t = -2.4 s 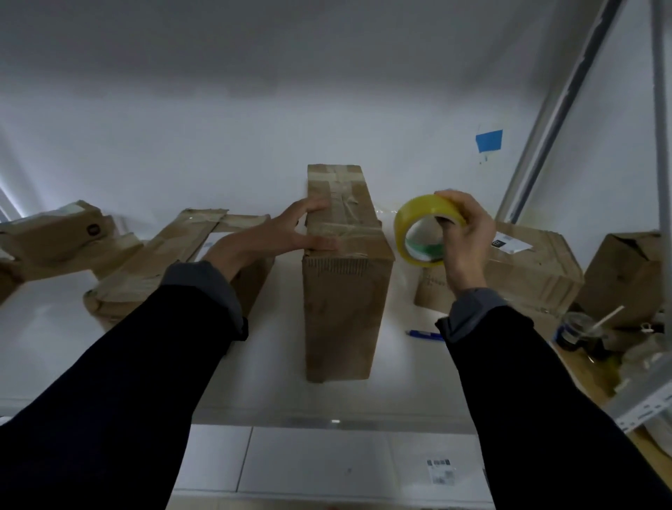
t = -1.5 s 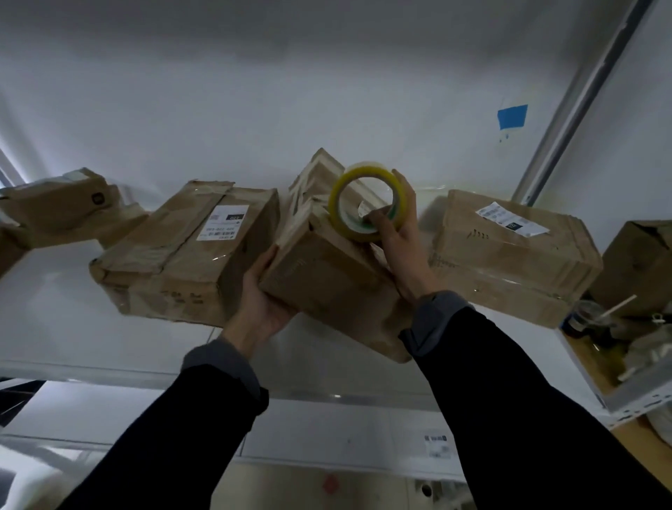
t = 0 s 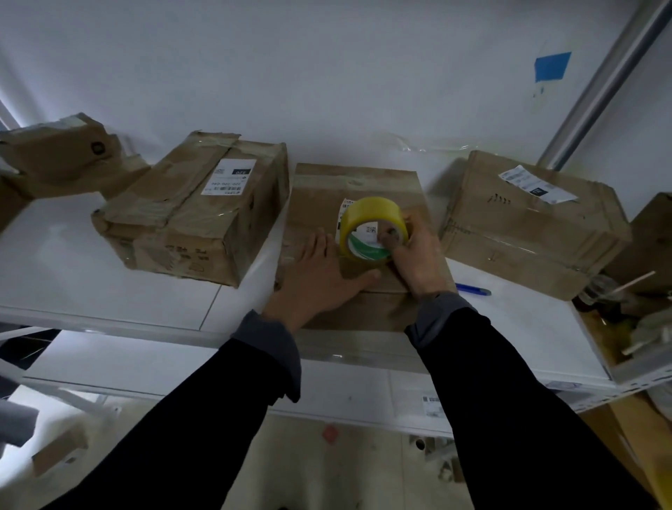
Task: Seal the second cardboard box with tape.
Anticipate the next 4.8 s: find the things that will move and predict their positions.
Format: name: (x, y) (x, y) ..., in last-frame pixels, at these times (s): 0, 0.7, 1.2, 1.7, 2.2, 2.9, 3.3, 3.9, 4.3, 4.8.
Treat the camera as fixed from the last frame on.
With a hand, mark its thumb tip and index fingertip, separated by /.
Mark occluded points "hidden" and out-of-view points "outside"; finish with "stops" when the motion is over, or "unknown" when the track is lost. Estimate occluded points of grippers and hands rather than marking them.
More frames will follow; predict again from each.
flat cardboard box with white label: (352, 244) (360, 249) (367, 252) (369, 254) (361, 250) (382, 209) (362, 212) (351, 211) (352, 202) (355, 203)
yellow tape roll: (373, 230) (420, 228) (450, 239) (493, 247) (467, 278) (478, 136) (371, 115) (349, 114) (444, 102) (439, 182)
left hand: (377, 271)/(329, 229) (377, 274)/(327, 229) (379, 275)/(328, 229) (381, 274)/(328, 229) (313, 250)/(297, 260) (300, 237)/(316, 255) (306, 227)/(313, 242) (346, 168)/(338, 126) (346, 174)/(341, 137) (349, 174)/(345, 142)
right hand: (389, 234)/(398, 229) (437, 231)/(438, 206) (463, 241)/(461, 247) (520, 244)/(506, 239) (471, 276)/(472, 277) (469, 151)/(488, 124) (392, 122)/(399, 81) (379, 112)/(369, 67) (461, 65)/(453, 39) (456, 170)/(452, 148)

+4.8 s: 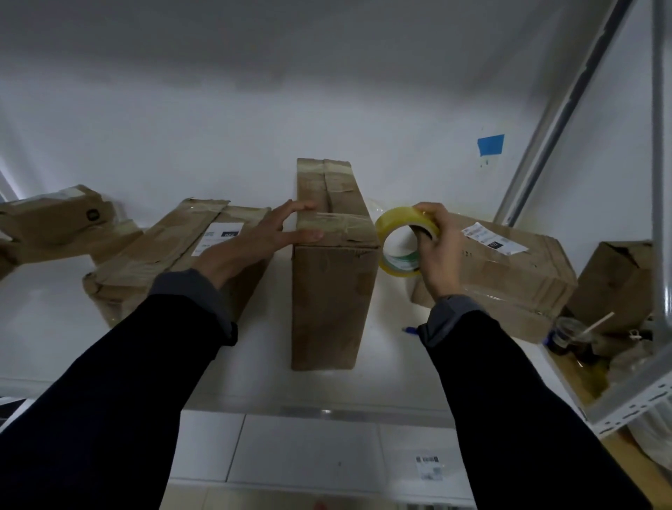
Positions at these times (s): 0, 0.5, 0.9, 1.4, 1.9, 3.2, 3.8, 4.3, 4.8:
flat cardboard box with white label: (333, 261) (339, 266) (333, 264) (333, 264) (333, 278) (333, 275) (332, 274) (330, 268) (331, 251)
yellow tape roll: (405, 241) (408, 251) (400, 247) (403, 248) (402, 250) (402, 256) (400, 248) (399, 249) (391, 245)
blue pen-style cutter: (413, 331) (413, 331) (413, 331) (419, 328) (450, 212) (383, 225) (423, 311) (401, 338) (411, 338)
left hand: (326, 238)/(323, 209) (379, 251)/(355, 201) (387, 257)/(358, 198) (395, 254)/(367, 203) (407, 225)/(397, 222) (386, 216)/(389, 224) (400, 214)/(402, 220) (399, 214)/(405, 216) (388, 177)/(394, 195)
right hand: (418, 231)/(413, 212) (423, 244)/(417, 222) (406, 263)/(414, 251) (429, 329)/(428, 325) (450, 219)/(460, 215) (392, 218)/(387, 223) (431, 309)/(430, 305) (413, 330)/(403, 320) (413, 232)/(401, 224)

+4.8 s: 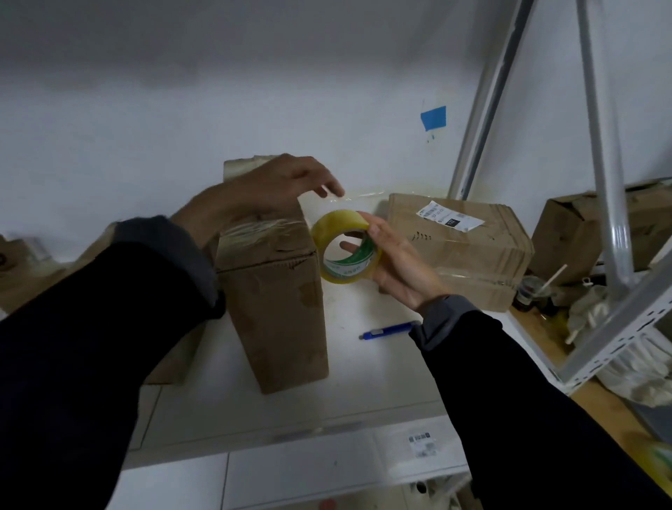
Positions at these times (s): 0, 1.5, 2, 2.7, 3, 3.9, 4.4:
yellow tape roll: (345, 246) (402, 301) (436, 304) (433, 310) (442, 331) (422, 343) (412, 350)
left hand: (328, 174)/(339, 193) (377, 252)/(377, 255) (440, 259)/(429, 259) (427, 276)/(424, 273) (433, 300)/(414, 283) (293, 207)/(273, 166) (278, 235)/(241, 205)
right hand: (366, 230)/(353, 220) (407, 306)/(402, 300) (430, 312)/(445, 272) (436, 321)/(450, 298) (445, 341)/(453, 301) (316, 190)/(321, 180) (288, 196)/(306, 166)

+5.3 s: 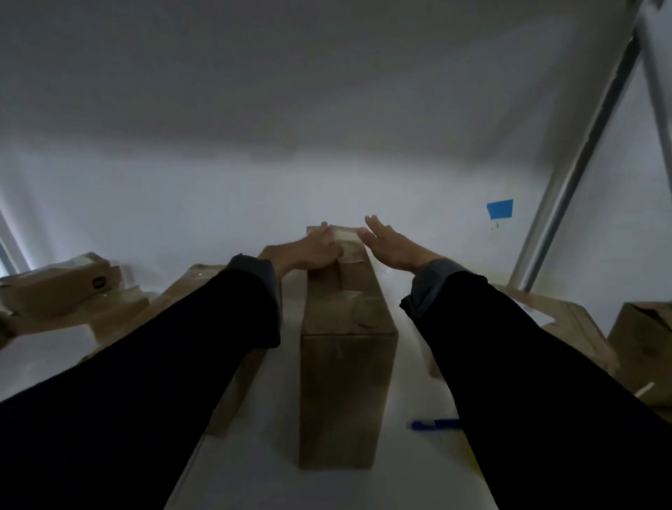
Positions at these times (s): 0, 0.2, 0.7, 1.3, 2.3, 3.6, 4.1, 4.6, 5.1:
flat cardboard box with white label: (344, 342) (345, 337) (333, 340) (304, 345) (304, 334) (382, 330) (375, 326) (391, 332) (394, 332)
left hand: (339, 245)/(334, 231) (341, 241)/(338, 252) (324, 236)/(313, 247) (334, 226)/(307, 222) (335, 239)/(300, 222) (368, 273)/(351, 255) (314, 350)/(295, 338) (373, 249)/(358, 241) (341, 293)/(337, 300)
right hand: (360, 229)/(367, 217) (354, 211)/(358, 201) (358, 228)/(359, 218) (329, 202)/(302, 223) (351, 241)/(350, 224) (382, 285)/(396, 253) (397, 289)/(409, 256) (412, 288)/(422, 258) (423, 290)/(430, 265)

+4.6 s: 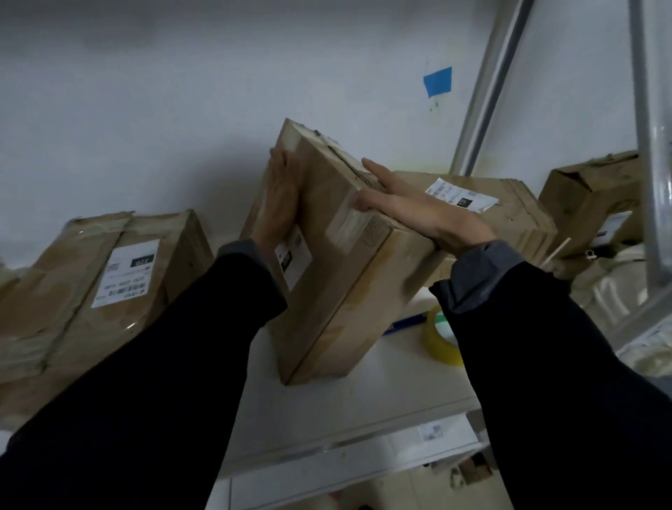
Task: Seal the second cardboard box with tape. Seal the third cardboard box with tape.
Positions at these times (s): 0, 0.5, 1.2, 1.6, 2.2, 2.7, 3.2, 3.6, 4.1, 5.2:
flat cardboard box with white label: (336, 252) (340, 250) (294, 261) (245, 288) (205, 296) (184, 296) stops
yellow tape roll: (446, 336) (446, 336) (446, 336) (446, 336) (446, 336) (446, 336) (446, 336) (446, 336) (446, 336) (427, 331)
small cardboard box with slanted label: (483, 221) (483, 221) (483, 221) (483, 221) (483, 221) (486, 236) (474, 231) (391, 222) (368, 225) (364, 242)
large worn taped cardboard box: (94, 300) (94, 300) (94, 300) (51, 308) (34, 308) stops
left hand: (296, 156)/(278, 150) (272, 219)/(271, 228) (232, 236)/(207, 243) (202, 287)/(157, 263) (189, 282)/(143, 259) (393, 210)/(372, 207) (416, 211)/(409, 209) (339, 227)/(324, 225) (330, 255)/(302, 240) (390, 299)/(380, 283)
right hand: (350, 198)/(358, 156) (364, 198)/(368, 164) (339, 216)/(335, 232) (315, 276)/(301, 285) (277, 274)/(285, 270) (475, 187)/(482, 175) (522, 209)/(533, 220) (436, 212)/(441, 205) (427, 243)/(432, 210) (436, 317)/(433, 306)

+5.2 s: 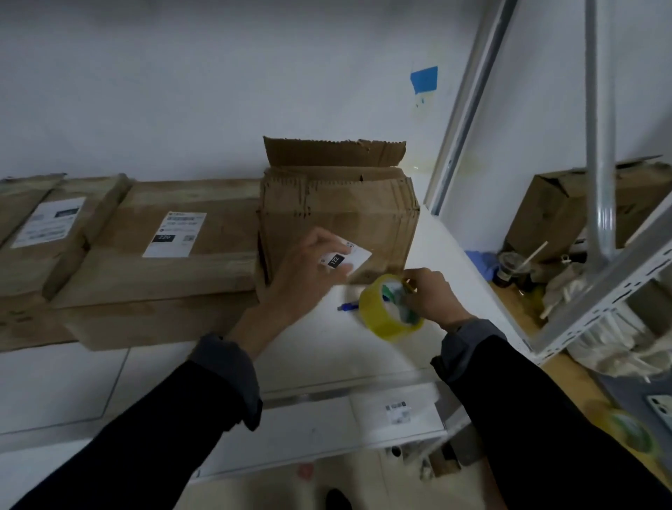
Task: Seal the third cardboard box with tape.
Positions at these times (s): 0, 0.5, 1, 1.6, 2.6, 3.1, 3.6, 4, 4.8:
yellow tape roll: (391, 307) (310, 333) (303, 323) (302, 337) (313, 323) stops
blue pen-style cutter: (351, 307) (351, 307) (351, 307) (351, 307) (367, 294) (340, 299) (331, 293) (326, 289) (368, 301)
left hand: (351, 267)/(344, 253) (298, 314)/(301, 313) (296, 291)/(297, 294) (294, 337)/(304, 288) (319, 322)/(327, 271) (322, 316)/(329, 267) (323, 315)/(330, 267) (323, 312)/(328, 265) (324, 317)/(327, 266)
right hand: (399, 293)/(398, 285) (326, 330)/(320, 321) (303, 318)/(302, 319) (306, 313)/(298, 319) (376, 299)/(374, 292) (345, 301)/(333, 295) (341, 291)/(332, 289) (343, 290)/(331, 287) (375, 311)/(374, 307)

